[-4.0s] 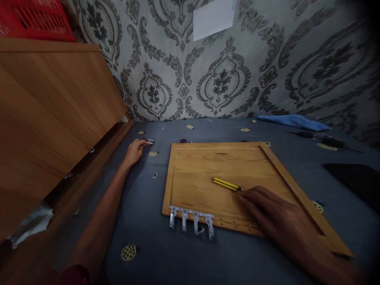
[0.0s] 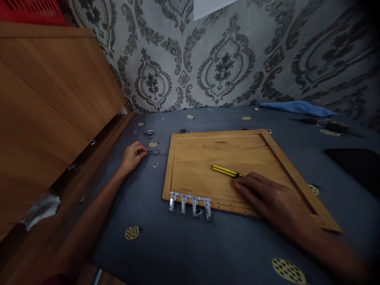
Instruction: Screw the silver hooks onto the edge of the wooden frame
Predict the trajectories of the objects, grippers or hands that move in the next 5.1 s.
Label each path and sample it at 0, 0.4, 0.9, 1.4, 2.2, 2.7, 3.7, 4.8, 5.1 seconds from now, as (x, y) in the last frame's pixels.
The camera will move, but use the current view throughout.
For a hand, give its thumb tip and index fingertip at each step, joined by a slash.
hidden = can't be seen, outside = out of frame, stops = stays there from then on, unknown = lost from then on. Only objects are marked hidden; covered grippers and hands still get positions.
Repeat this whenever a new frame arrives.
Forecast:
silver metal hook: (154, 152) (154, 153) (154, 152) (160, 154) (172, 158) (186, 166) (191, 164) (219, 190) (218, 190)
left hand: (148, 150)/(147, 145) (149, 156)/(148, 150) (149, 159)/(148, 152) unknown
right hand: (238, 183)/(232, 185) (239, 183)/(232, 186) (237, 183)/(232, 185) (237, 184)/(232, 185) (238, 183)/(232, 186) (228, 190)/(222, 191) (195, 167)/(190, 164) (225, 191)/(226, 200) (219, 198)/(223, 202)

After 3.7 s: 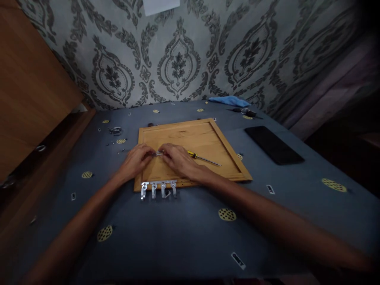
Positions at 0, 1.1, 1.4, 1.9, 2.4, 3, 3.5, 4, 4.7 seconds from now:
silver metal hook: (159, 154) (181, 170) (181, 170) (185, 179) (183, 183) (184, 186) stops
left hand: (156, 157)/(155, 152) (174, 171)/(180, 164) (172, 168)/(179, 162) (181, 188)/(185, 168) (184, 194)/(188, 170) (186, 195)/(188, 170) (184, 195)/(186, 170) stops
right hand: (162, 155)/(158, 153) (186, 169)/(187, 176) (182, 177)/(185, 179) (184, 186)/(187, 191) (184, 191)/(185, 196) (193, 191)/(186, 192) stops

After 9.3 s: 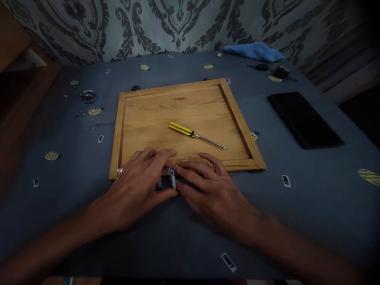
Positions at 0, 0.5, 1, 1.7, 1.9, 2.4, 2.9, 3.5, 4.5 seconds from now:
left hand: (172, 188)/(177, 156) (172, 188)/(177, 157) (171, 187)/(177, 158) (170, 187)/(175, 163) (171, 188)/(175, 162) (173, 191)/(175, 165) (172, 190)/(175, 166) (172, 191)/(175, 165) (167, 193)/(174, 155)
right hand: (178, 186)/(171, 183) (187, 182)/(184, 186) (187, 182)/(181, 182) (184, 183)/(180, 186) (183, 183)/(179, 187) (184, 182)/(179, 188) (186, 179)/(179, 183) (186, 178)/(175, 180) (180, 184)/(172, 182)

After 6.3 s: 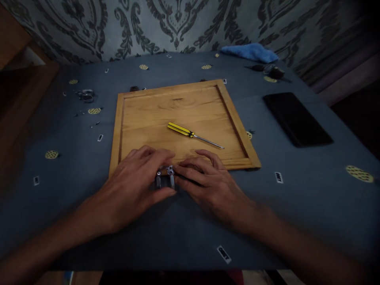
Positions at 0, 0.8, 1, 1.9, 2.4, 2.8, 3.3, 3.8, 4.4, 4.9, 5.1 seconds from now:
small dark screw: hidden hidden hidden (96, 128) (99, 125) (98, 124) (110, 125) (135, 138) (180, 161) hidden hidden
right hand: (178, 183)/(170, 181) (180, 181)/(170, 181) (180, 183)/(169, 182) (183, 179)/(168, 180) (183, 177)/(169, 179) (179, 180)/(170, 181) (178, 181)/(169, 181) (179, 180)/(170, 181) (178, 183)/(171, 181) stops

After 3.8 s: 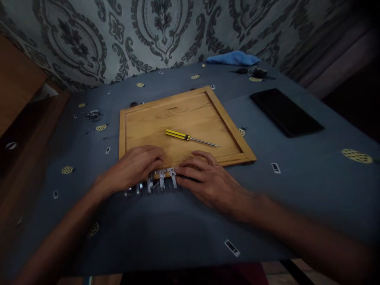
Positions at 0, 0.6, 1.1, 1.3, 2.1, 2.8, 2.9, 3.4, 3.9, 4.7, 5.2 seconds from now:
small dark screw: (138, 147) (180, 162) hidden hidden hidden (172, 168) (172, 168) (171, 169) hidden hidden hidden
left hand: (162, 160)/(159, 166) (173, 194)/(177, 161) (173, 188)/(173, 159) (174, 188)/(172, 157) (176, 189)/(172, 160) (176, 188)/(171, 164) (175, 188)/(171, 167) (176, 188)/(170, 169) (175, 189)/(169, 169) (177, 189)/(170, 161) (175, 188)/(171, 161)

